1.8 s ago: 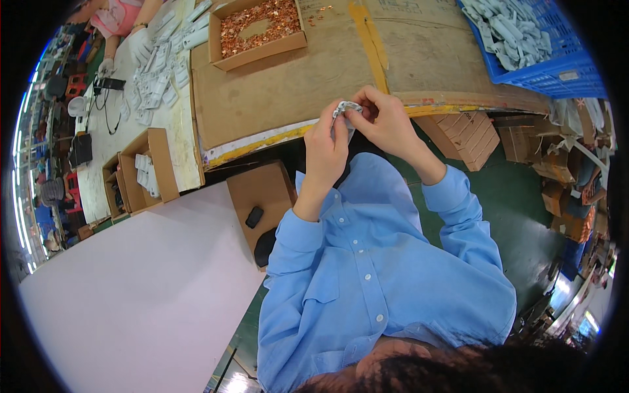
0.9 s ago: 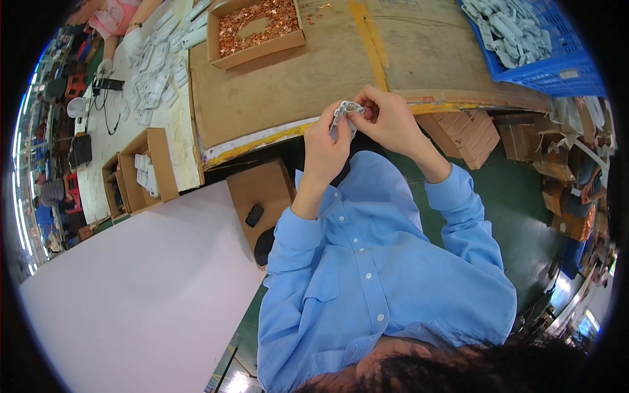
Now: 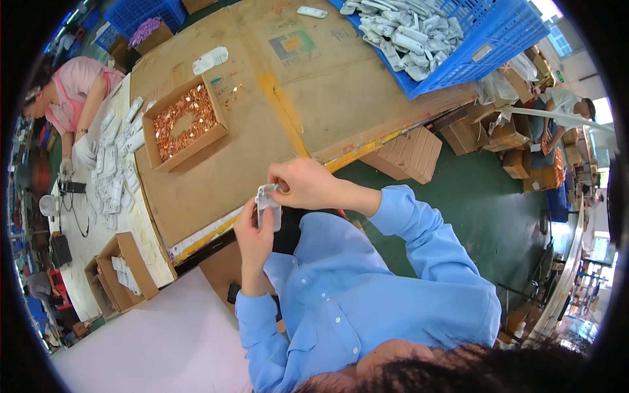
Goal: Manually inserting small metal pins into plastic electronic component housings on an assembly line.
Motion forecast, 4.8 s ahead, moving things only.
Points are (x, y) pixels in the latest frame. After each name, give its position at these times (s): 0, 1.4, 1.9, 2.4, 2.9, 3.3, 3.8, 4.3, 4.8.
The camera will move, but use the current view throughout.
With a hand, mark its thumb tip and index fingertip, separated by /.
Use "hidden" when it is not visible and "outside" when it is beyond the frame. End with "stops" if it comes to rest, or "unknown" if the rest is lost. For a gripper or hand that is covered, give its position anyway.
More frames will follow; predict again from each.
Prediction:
white plastic housing: hidden hidden hidden (358, 73) (345, 67) stops
pile of white plastic housings: (408, 34) (392, 14) (393, 17) (391, 35) (378, 52) (376, 53) (366, 54) (348, 66) (347, 65)
left hand: (269, 207)/(264, 194) (205, 216)/(178, 217) (210, 216)/(185, 219) (210, 211)/(187, 211) (318, 170)/(288, 132) (385, 146)/(395, 103) (370, 115)/(368, 86) (402, 128)/(396, 89) (377, 122)/(370, 94)
right hand: (273, 196)/(277, 184) outside (350, 18)/(358, 1) (343, 47)/(355, 31) (359, 9)/(372, 7) (411, 18)/(444, 34) (381, 38)/(403, 36) (360, 42)/(377, 39) (354, 65)/(378, 56)

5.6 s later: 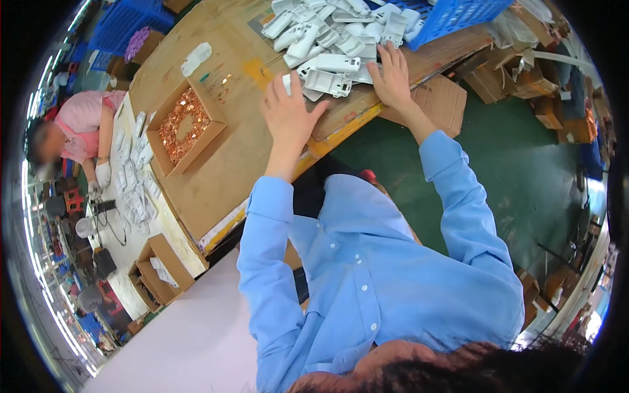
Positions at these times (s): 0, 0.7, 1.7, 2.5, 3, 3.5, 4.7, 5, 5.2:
white plastic housing: (287, 84) (237, 130) (169, 212) (191, 221) (221, 229) (262, 219) (263, 220) (265, 216) (271, 213)
pile of white plastic housings: (329, 37) (321, 73) stops
small copper pin: hidden hidden hidden hidden (255, 117) (317, 151) hidden hidden hidden
left hand: (325, 101)/(298, 73) (260, 135)/(251, 125) (171, 239)/(169, 236) (205, 217)/(209, 201) (250, 202)/(255, 181) (278, 187)/(277, 174) (307, 210)/(302, 193) (308, 206)/(306, 192) (309, 204)/(307, 191)
right hand: (368, 64)/(380, 46) (356, 57)/(371, 40) (194, 109)/(194, 108) (194, 111)/(194, 105) (253, 115)/(253, 113) (320, 145)/(317, 139) (303, 201)/(301, 196) (305, 197)/(309, 181) (307, 200)/(310, 184)

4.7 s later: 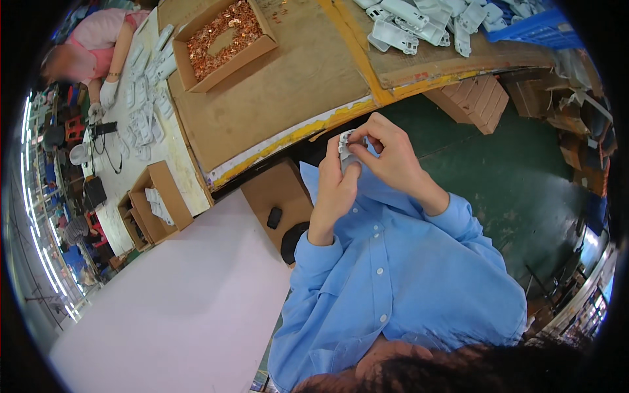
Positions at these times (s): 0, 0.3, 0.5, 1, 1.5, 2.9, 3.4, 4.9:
left hand: (354, 159)/(353, 139) (357, 155)/(358, 139) (359, 153)/(360, 139) (356, 154)/(355, 133) (355, 155)/(353, 134) (351, 146)/(349, 129) (354, 148)/(356, 133) (357, 147)/(357, 132)
right hand: (354, 148)/(355, 141) (358, 144)/(367, 127) (358, 148)/(365, 132) (356, 148)/(361, 126) (354, 148)/(355, 126) (357, 143)/(362, 136) (360, 144)/(367, 138) (361, 145)/(362, 135)

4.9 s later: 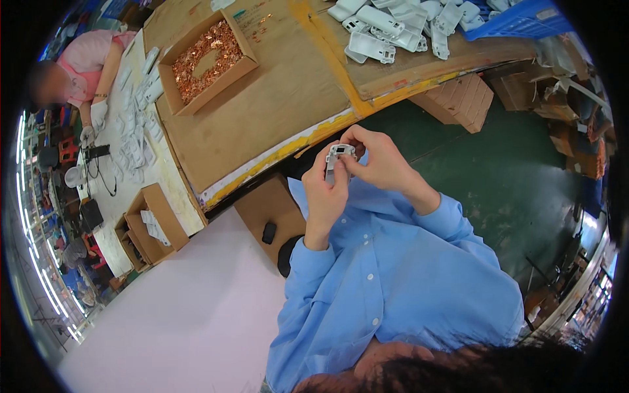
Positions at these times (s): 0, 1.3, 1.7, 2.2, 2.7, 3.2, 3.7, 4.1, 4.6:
white plastic housing: (338, 159) (144, 136) hidden hidden hidden hidden hidden hidden hidden
white plastic housing: (371, 47) (360, 47) (358, 50) (275, 135) (221, 128) stops
left hand: (340, 160)/(340, 145) (144, 138)/(138, 144) (193, 128)/(188, 125) (266, 132)/(271, 117) (216, 136)/(214, 129) (221, 136)/(212, 132) stops
right hand: (344, 158)/(344, 148) (363, 59)/(365, 42) (365, 62)/(364, 52) (297, 148)/(280, 144) (225, 41)/(220, 37) (226, 45)/(222, 46) (220, 51)/(217, 51) (221, 53)/(215, 51) (209, 49)/(209, 45)

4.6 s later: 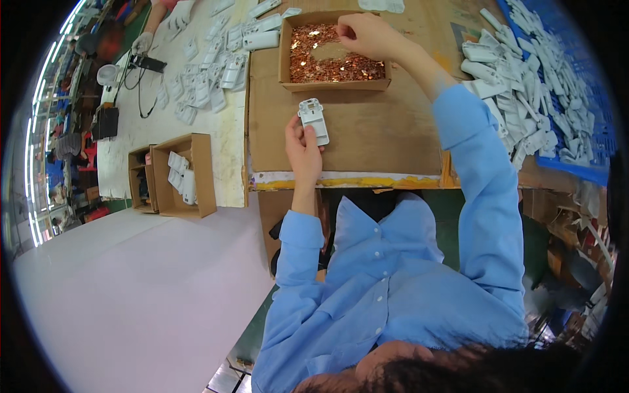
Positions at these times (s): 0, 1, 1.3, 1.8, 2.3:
white plastic housing: (313, 122) (406, 195) (412, 213) (416, 216) (419, 217)
small copper pin: (341, 37) (448, 202) (430, 215) (420, 208) hidden
left hand: (309, 126)/(300, 115) (403, 207)/(402, 163) (410, 224)/(414, 181) (411, 226)/(421, 192) (417, 229)/(424, 199)
right hand: (345, 40)/(345, 36) (452, 201)/(450, 197) (431, 219)/(432, 213) (423, 216)/(425, 210) (423, 213)/(434, 206)

